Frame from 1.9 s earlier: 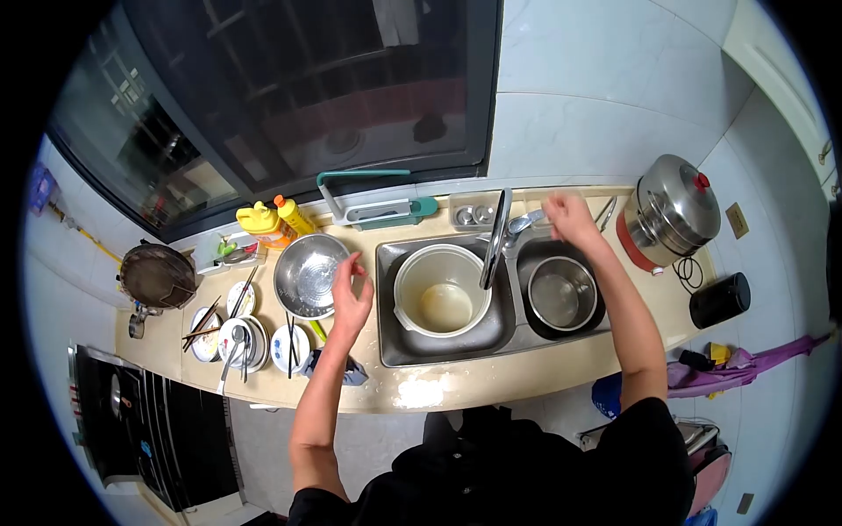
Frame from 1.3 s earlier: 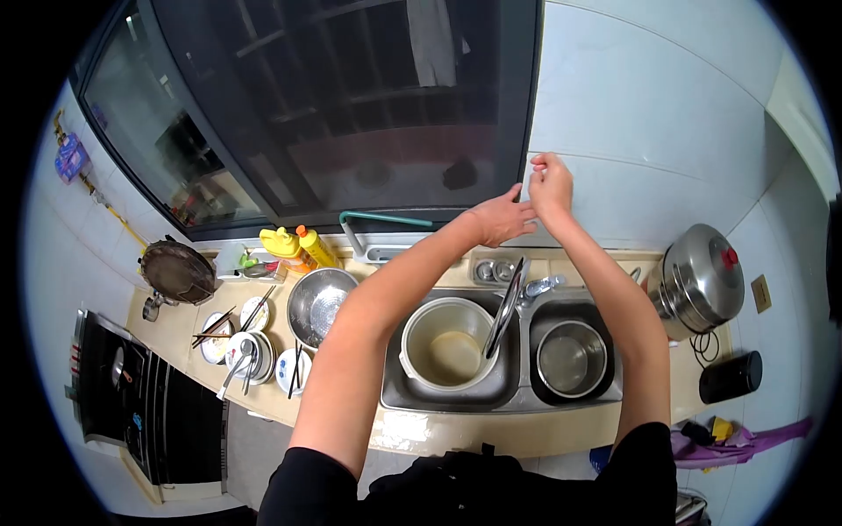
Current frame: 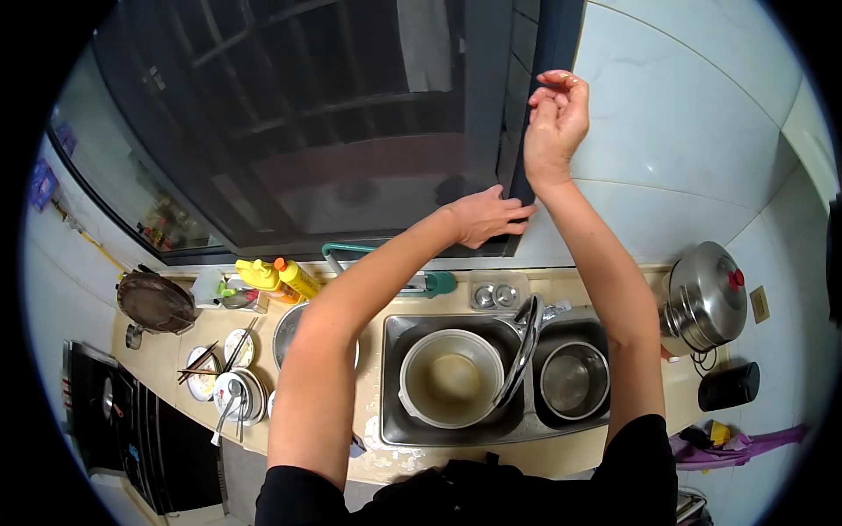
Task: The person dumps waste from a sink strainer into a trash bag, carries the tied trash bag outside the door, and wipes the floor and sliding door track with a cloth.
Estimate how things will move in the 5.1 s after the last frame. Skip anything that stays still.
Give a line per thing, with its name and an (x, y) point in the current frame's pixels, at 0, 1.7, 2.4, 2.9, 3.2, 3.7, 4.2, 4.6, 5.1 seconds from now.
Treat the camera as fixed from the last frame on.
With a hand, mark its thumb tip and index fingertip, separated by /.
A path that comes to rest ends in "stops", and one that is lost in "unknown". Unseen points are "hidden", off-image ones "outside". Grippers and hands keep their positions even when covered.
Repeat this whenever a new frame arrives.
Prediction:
white cloth: (425, 46) hidden outside outside outside outside outside outside outside

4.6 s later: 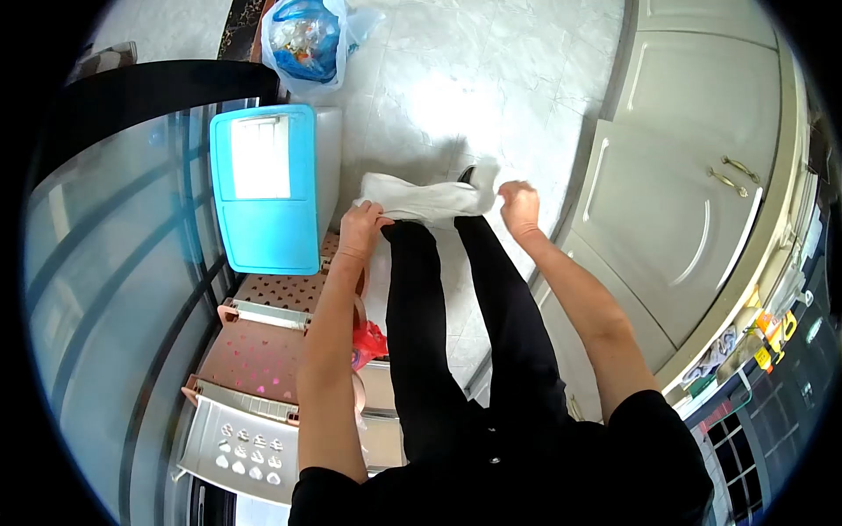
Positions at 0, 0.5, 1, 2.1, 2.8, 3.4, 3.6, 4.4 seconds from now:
white cloth: (421, 199) (394, 170) (395, 170) (421, 116) (421, 86) (392, 77) (443, 81) (410, 101)
left hand: (391, 216)/(380, 210) (435, 190)/(428, 190) (400, 185)/(399, 180) (376, 100)/(362, 90) (397, 88)/(361, 92) (384, 75)/(374, 62) (433, 76)/(437, 60) (403, 108)/(400, 89)
right hand: (505, 191)/(503, 192) (432, 203)/(423, 184) (468, 173)/(449, 154) (473, 98)/(481, 85) (450, 69)/(475, 60) (406, 85)/(397, 69) (455, 79)/(456, 63) (411, 110)/(414, 93)

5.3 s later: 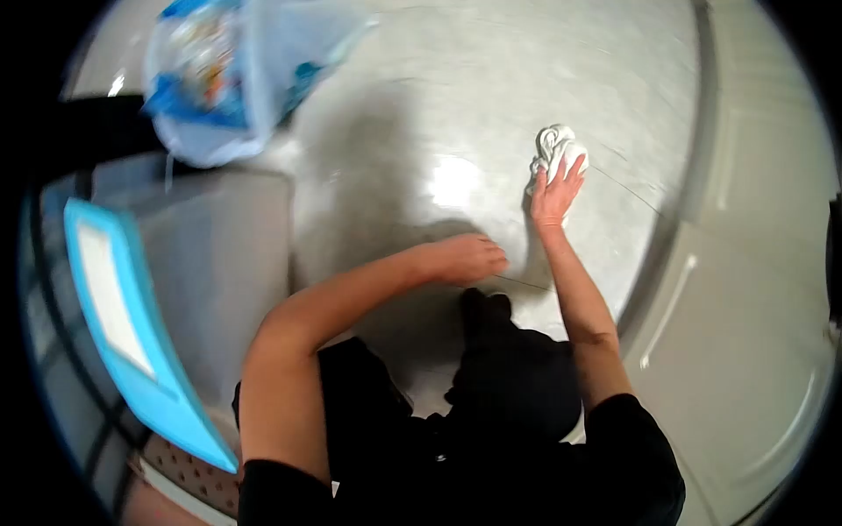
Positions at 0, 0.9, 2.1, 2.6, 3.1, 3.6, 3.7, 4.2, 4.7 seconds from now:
white cloth: (558, 153) (315, 192) (565, 169) (428, 262) (632, 131) (517, 187) (490, 207) (572, 212) (673, 370)
left hand: (480, 271)/(497, 266) (458, 286)/(457, 280) (463, 317)/(467, 310) (436, 144)/(467, 122) (441, 144)/(472, 120) (476, 146)/(508, 128) (487, 133)/(521, 115) (487, 98)/(492, 99) (684, 404)/(703, 291)
right hand: (537, 171)/(557, 157) (333, 203)/(304, 194) (564, 197)/(556, 172) (430, 267)/(419, 251) (615, 128)/(634, 122) (510, 217)/(513, 186) (481, 223)/(472, 194) (592, 202)/(562, 192) (665, 292)/(649, 285)

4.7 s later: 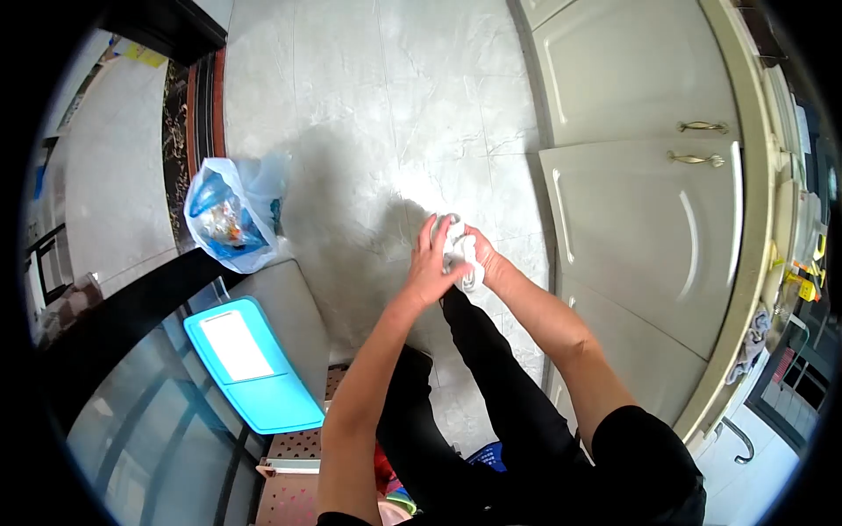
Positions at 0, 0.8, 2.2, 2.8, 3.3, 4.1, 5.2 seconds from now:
white cloth: (459, 252) (416, 146) (425, 89) (421, 109) (375, 141) stops
left hand: (468, 263)/(443, 217) (426, 161)/(405, 123) (421, 99)/(432, 81) (424, 120)/(418, 100) (356, 146)/(332, 149) (223, 248)/(206, 253) (228, 271)/(222, 272)
right hand: (453, 222)/(435, 225) (468, 130)/(460, 142) (524, 53)/(524, 54) (470, 56)/(469, 56) (305, 104)/(304, 104) (242, 207)/(241, 205) (225, 159)/(228, 154)

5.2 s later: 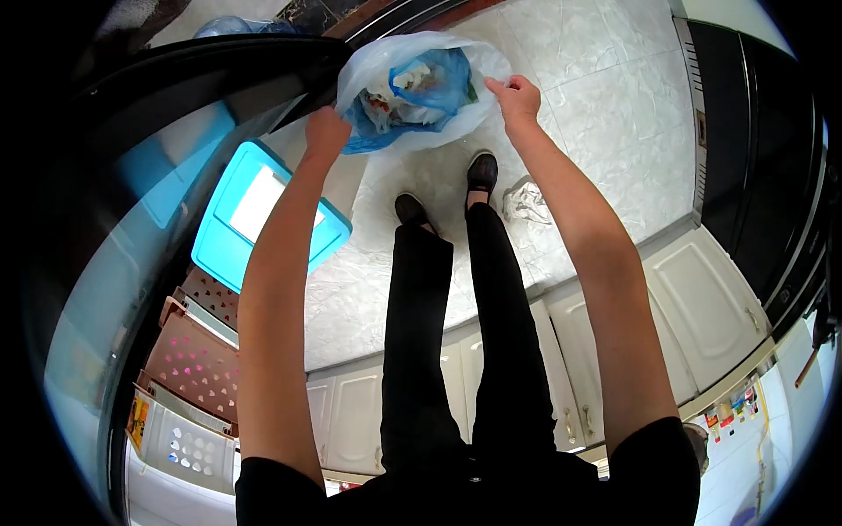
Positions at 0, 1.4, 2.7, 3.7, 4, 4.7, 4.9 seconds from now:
white and blue plastic trash bag: (418, 95) (419, 92) (428, 84) (550, 178) (600, 239) (774, 324) hidden
left hand: (340, 121)/(333, 110) (390, 135)/(389, 144) (364, 144)/(370, 140) (608, 266)/(623, 200) (645, 343)/(685, 300) outside unknown
right hand: (489, 87)/(495, 88) (415, 68)/(398, 49) (458, 32)/(464, 44) (623, 186)/(599, 195) (656, 273)/(640, 268) unknown

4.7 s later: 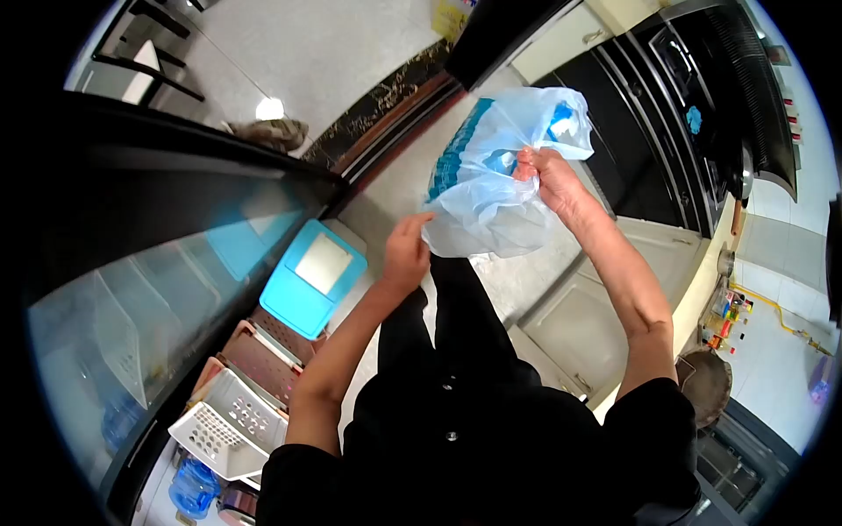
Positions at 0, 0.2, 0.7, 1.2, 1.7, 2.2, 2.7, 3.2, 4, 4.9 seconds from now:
white and blue plastic trash bag: (503, 171) (504, 109) outside outside hidden hidden hidden hidden hidden hidden
left hand: (424, 241)/(433, 214) (390, 163)/(393, 151) (351, 7)/outside outside outside unknown
right hand: (521, 152)/(524, 157) (513, 90)/(517, 101) outside outside unknown

